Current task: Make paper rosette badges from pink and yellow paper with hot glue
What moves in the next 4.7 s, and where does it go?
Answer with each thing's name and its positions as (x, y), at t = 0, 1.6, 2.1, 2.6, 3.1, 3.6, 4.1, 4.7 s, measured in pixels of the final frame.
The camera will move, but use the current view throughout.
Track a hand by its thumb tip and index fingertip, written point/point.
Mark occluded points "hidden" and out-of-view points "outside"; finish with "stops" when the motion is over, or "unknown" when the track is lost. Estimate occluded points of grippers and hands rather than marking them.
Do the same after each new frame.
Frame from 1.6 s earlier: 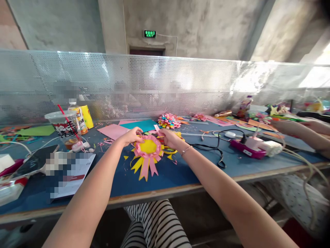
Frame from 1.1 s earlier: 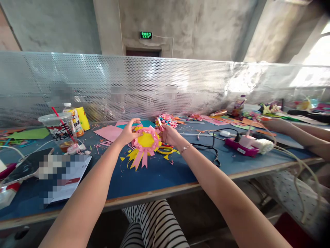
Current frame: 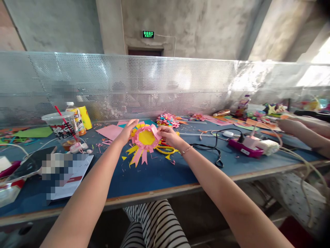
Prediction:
pink and yellow paper rosette: (145, 139) (146, 144) (152, 127) (148, 127) (146, 129) (149, 138) (149, 137) (148, 131)
pale pink paper strip: (155, 132) (159, 133) (165, 122) (172, 118) (155, 125) hidden hidden hidden
left hand: (139, 121)/(140, 121) (140, 126)/(140, 128) (143, 129)/(143, 127) (137, 127)/(141, 125) (139, 131)/(142, 131) (144, 135)/(148, 134) (144, 135)/(146, 133) (142, 131)/(144, 131)
right hand: (157, 133)/(159, 134) (161, 135)/(161, 134) (166, 125)/(168, 126) (172, 120)/(174, 122) (159, 129)/(156, 129) (157, 135)/(154, 136) (156, 135)/(153, 135) (155, 138)/(150, 130)

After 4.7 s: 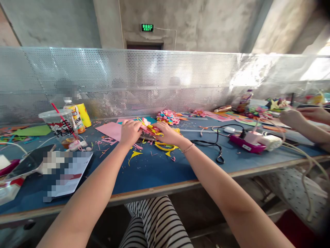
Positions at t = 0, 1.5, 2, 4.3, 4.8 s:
pink and yellow paper rosette: (147, 128) (151, 125) (149, 116) (138, 137) (141, 136)
yellow hot glue gun: (176, 131) (176, 131) hidden (166, 121) (160, 122)
left hand: (141, 127)/(143, 128) (141, 126)/(141, 126) (143, 122)/(140, 125) (137, 144)/(140, 137) (140, 132)/(141, 133)
right hand: (155, 135)/(150, 127) (153, 130)/(155, 113) (156, 124)/(160, 114) (164, 126)/(168, 123) (160, 130)/(165, 123)

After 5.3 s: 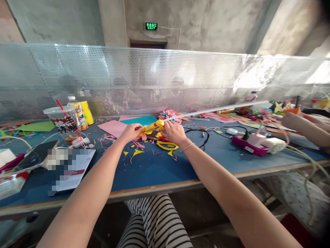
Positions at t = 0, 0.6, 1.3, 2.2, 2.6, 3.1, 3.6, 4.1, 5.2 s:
yellow hot glue gun: (156, 125) (153, 127) (154, 127) (164, 120) (163, 121) (165, 118) (161, 123) (160, 124) (155, 128)
left hand: (143, 128)/(143, 130) (143, 126)/(143, 130) (142, 126)/(142, 129) (143, 142)/(139, 141) (138, 140)/(142, 142) (132, 135)/(137, 134) (139, 128)/(141, 130) (141, 126)/(143, 128) (140, 126)/(142, 127)
right hand: (161, 129)/(164, 125) (161, 129)/(161, 127) (162, 129)/(160, 126) (168, 126)/(170, 120) (167, 127)/(170, 121) (166, 125)/(171, 120) (162, 129)/(166, 125) (165, 128)/(167, 124) (163, 128)/(158, 123)

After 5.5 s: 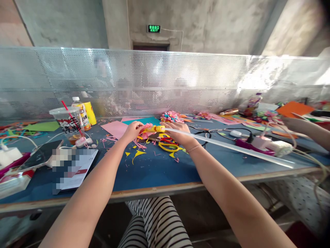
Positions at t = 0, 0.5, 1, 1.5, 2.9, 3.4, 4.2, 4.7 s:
pink and yellow paper rosette: (145, 132) (147, 132) (147, 133) (149, 140) (146, 139) (150, 139) (152, 132) (152, 123)
yellow hot glue gun: (158, 129) (159, 132) (163, 126) (171, 118) (185, 120) (187, 124) (189, 131) (189, 131)
left hand: (143, 127)/(144, 128) (143, 127)/(144, 128) (142, 126)/(143, 127) (145, 141)/(147, 143) (140, 128)/(139, 131) (144, 134)/(140, 135) (141, 120)/(139, 115) (149, 126)/(145, 123)
right hand: (165, 129)/(161, 124) (166, 129)/(161, 126) (167, 129)/(167, 123) (173, 123)/(176, 117) (183, 124)/(189, 121) unknown

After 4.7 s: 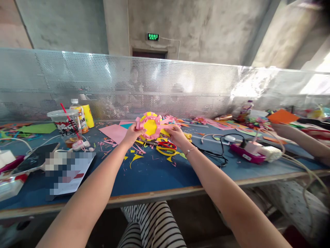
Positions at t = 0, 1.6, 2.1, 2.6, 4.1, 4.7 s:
pink and yellow paper rosette: (151, 127) (142, 149) stops
yellow and red scissors: (166, 147) (163, 145) (161, 143) (162, 136) (164, 130) (164, 131)
pale pink paper strip: hidden hidden hidden (136, 136) (149, 138) (149, 127)
pink paper sheet: (113, 132) hidden hidden (126, 129) (115, 131) (115, 131)
right hand: (165, 129)/(167, 127) (161, 148)/(162, 145) (163, 147)/(163, 140) (164, 139)/(167, 132) (158, 132)/(160, 128) (157, 133)/(160, 128)

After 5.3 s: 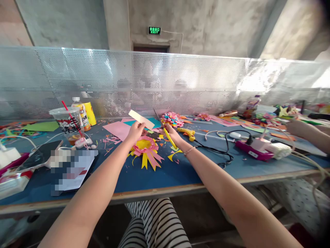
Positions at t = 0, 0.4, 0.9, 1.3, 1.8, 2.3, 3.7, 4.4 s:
yellow and red scissors: (164, 129) (162, 135) stops
left hand: (146, 123)/(145, 125) (143, 122)/(143, 123) (144, 122)/(144, 123) (144, 122)/(144, 123) (145, 122)/(145, 123) (145, 122)/(144, 124) (150, 127)/(150, 128) (151, 128)/(150, 129)
right hand: (158, 131)/(161, 128) (155, 135)/(159, 134) (155, 136)/(158, 134) (155, 136)/(158, 135) (155, 135)/(161, 138) (155, 136)/(160, 139) stops

